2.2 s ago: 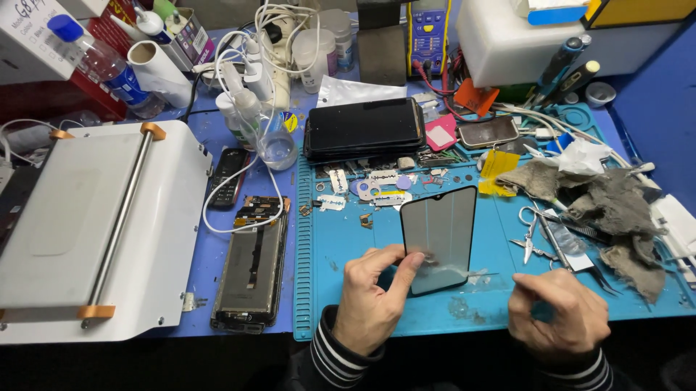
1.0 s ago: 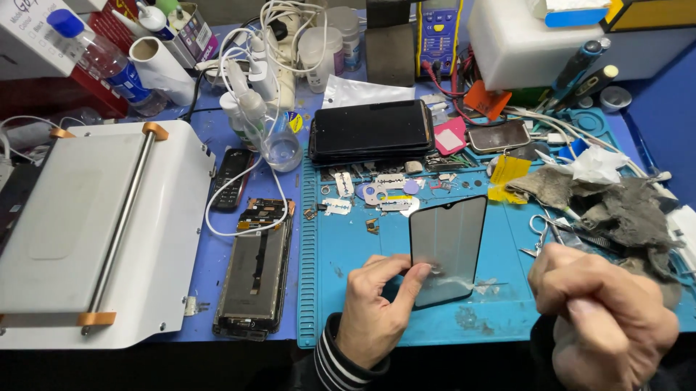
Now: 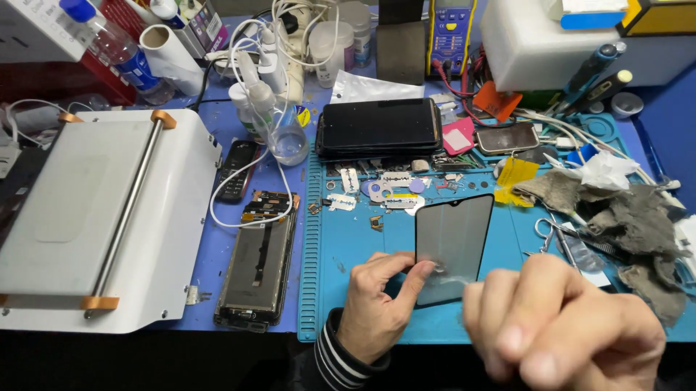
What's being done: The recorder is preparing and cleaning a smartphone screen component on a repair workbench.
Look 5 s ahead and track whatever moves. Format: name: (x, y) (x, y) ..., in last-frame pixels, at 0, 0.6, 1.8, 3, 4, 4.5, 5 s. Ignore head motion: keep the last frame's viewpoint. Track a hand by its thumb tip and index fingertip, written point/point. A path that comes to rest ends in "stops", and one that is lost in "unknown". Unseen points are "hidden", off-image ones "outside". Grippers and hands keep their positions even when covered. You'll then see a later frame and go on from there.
black-bordered phone screen panel: (451, 252) (449, 248) (451, 254) (459, 233) (454, 251) (454, 252) (453, 262)
left hand: (429, 266)/(425, 273) (419, 260)/(416, 280) (414, 261)/(415, 269) (423, 245)/(426, 243) (420, 267)/(422, 262) (415, 260)/(422, 270) (429, 279)/(438, 268)
right hand: (575, 353)/(555, 364) (433, 258)/(457, 234) (432, 259)/(454, 222) (455, 241)/(460, 201) (448, 263)/(451, 221) (430, 270)/(454, 218) (435, 263)/(450, 223)

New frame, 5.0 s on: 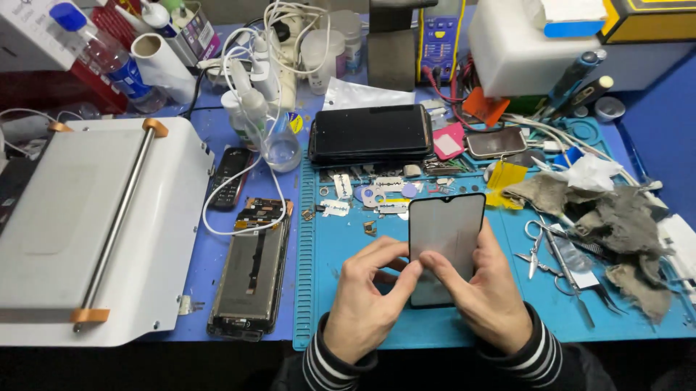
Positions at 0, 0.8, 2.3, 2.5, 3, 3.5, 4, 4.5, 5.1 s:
left hand: (421, 267)/(430, 257) (425, 265)/(428, 263) (419, 266)/(424, 264) (419, 276)/(422, 263) (426, 263)/(420, 261) (431, 271)/(421, 265) (420, 268)/(425, 259) (423, 260)/(418, 265) (438, 279)/(421, 262)
right hand: (427, 253)/(441, 214) (428, 254)/(444, 214) (426, 263)/(439, 222) (424, 262)/(442, 222) (427, 276)/(440, 222) (432, 267)/(447, 225) (427, 266)/(443, 217) (428, 274)/(445, 218) (434, 271)/(447, 225)

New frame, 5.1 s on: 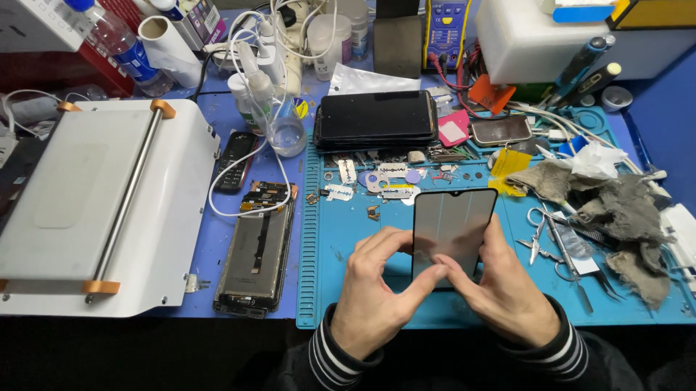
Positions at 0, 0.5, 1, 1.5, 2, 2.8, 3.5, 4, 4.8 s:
left hand: (445, 266)/(427, 249) (430, 259)/(428, 251) (437, 254)/(424, 255) (434, 266)/(425, 242) (431, 255)/(416, 249) (437, 261)/(419, 245) (431, 260)/(428, 251) (437, 272)/(423, 256) (424, 277)/(426, 257)
right hand: (440, 259)/(453, 215) (439, 253)/(451, 212) (441, 267)/(452, 220) (439, 252)/(450, 212) (439, 258)/(444, 210) (450, 254)/(462, 243) (443, 287)/(448, 223) (427, 258)/(452, 229) (427, 255)/(450, 224)

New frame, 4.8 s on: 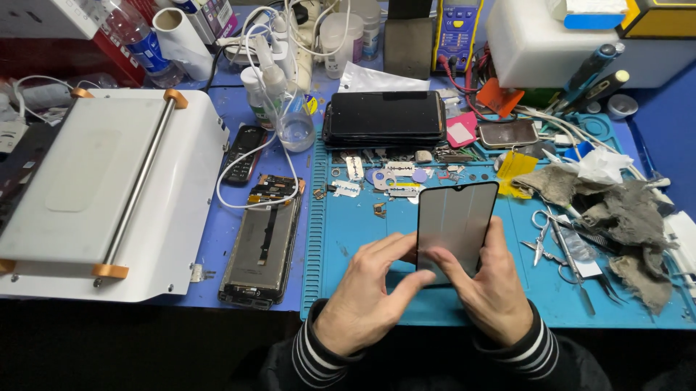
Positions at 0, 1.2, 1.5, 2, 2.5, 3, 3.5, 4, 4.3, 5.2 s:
left hand: (433, 272)/(435, 253) (431, 252)/(438, 251) (428, 259)/(437, 258) (430, 250)/(432, 248) (435, 263)/(435, 236) (424, 246)/(426, 248) (437, 264)/(435, 246) (433, 254)/(436, 249) (429, 271)/(433, 247) (433, 277)/(435, 245)

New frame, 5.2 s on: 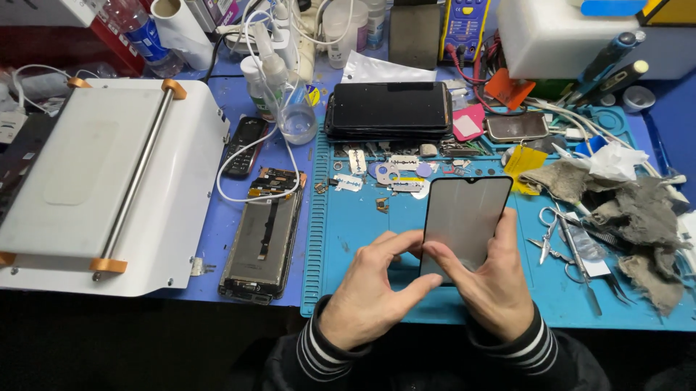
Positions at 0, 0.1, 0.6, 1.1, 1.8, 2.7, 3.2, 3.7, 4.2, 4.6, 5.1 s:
left hand: (437, 277)/(439, 244) (444, 269)/(445, 250) (431, 253)/(432, 249) (438, 249)/(448, 248) (445, 271)/(446, 246) (439, 262)/(445, 245) (435, 259)/(438, 248) (440, 252)/(441, 250) (434, 271)/(428, 238) (436, 251)/(433, 246) (449, 272)/(436, 241)
right hand: (432, 245)/(471, 216) (433, 251)/(473, 220) (437, 258)/(465, 214) (438, 256)/(473, 229) (438, 256)/(471, 223) (443, 257)/(473, 216) (443, 252)/(464, 213) (445, 263)/(468, 218) (440, 251)/(460, 211) (438, 264)/(458, 212) (442, 251)/(468, 215)

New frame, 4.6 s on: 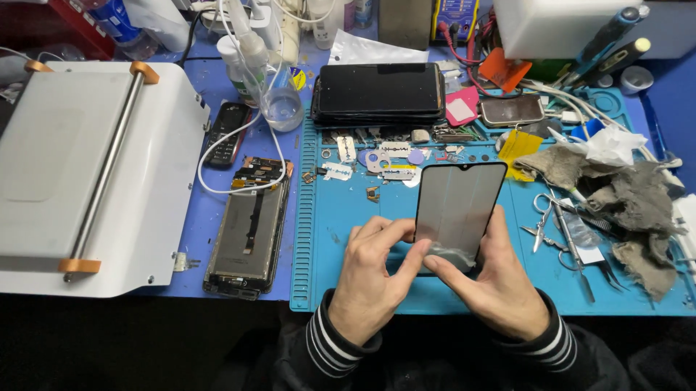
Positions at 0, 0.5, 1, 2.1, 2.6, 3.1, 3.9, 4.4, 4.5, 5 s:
left hand: (427, 244)/(424, 238) (440, 266)/(428, 233) (425, 249)/(424, 235) (433, 267)/(426, 228) (427, 248)/(424, 244) (440, 252)/(430, 240) (441, 250)/(438, 242) (430, 254)/(431, 247) (431, 262)/(433, 244) (438, 245)/(417, 241)
right hand: (429, 257)/(450, 203) (434, 243)/(461, 205) (432, 252)/(456, 203) (438, 242)/(458, 195) (433, 256)/(452, 198) (439, 248)/(456, 202) (441, 251)/(459, 201) (441, 247)/(459, 202) (439, 249)/(458, 203) (436, 259)/(448, 202)

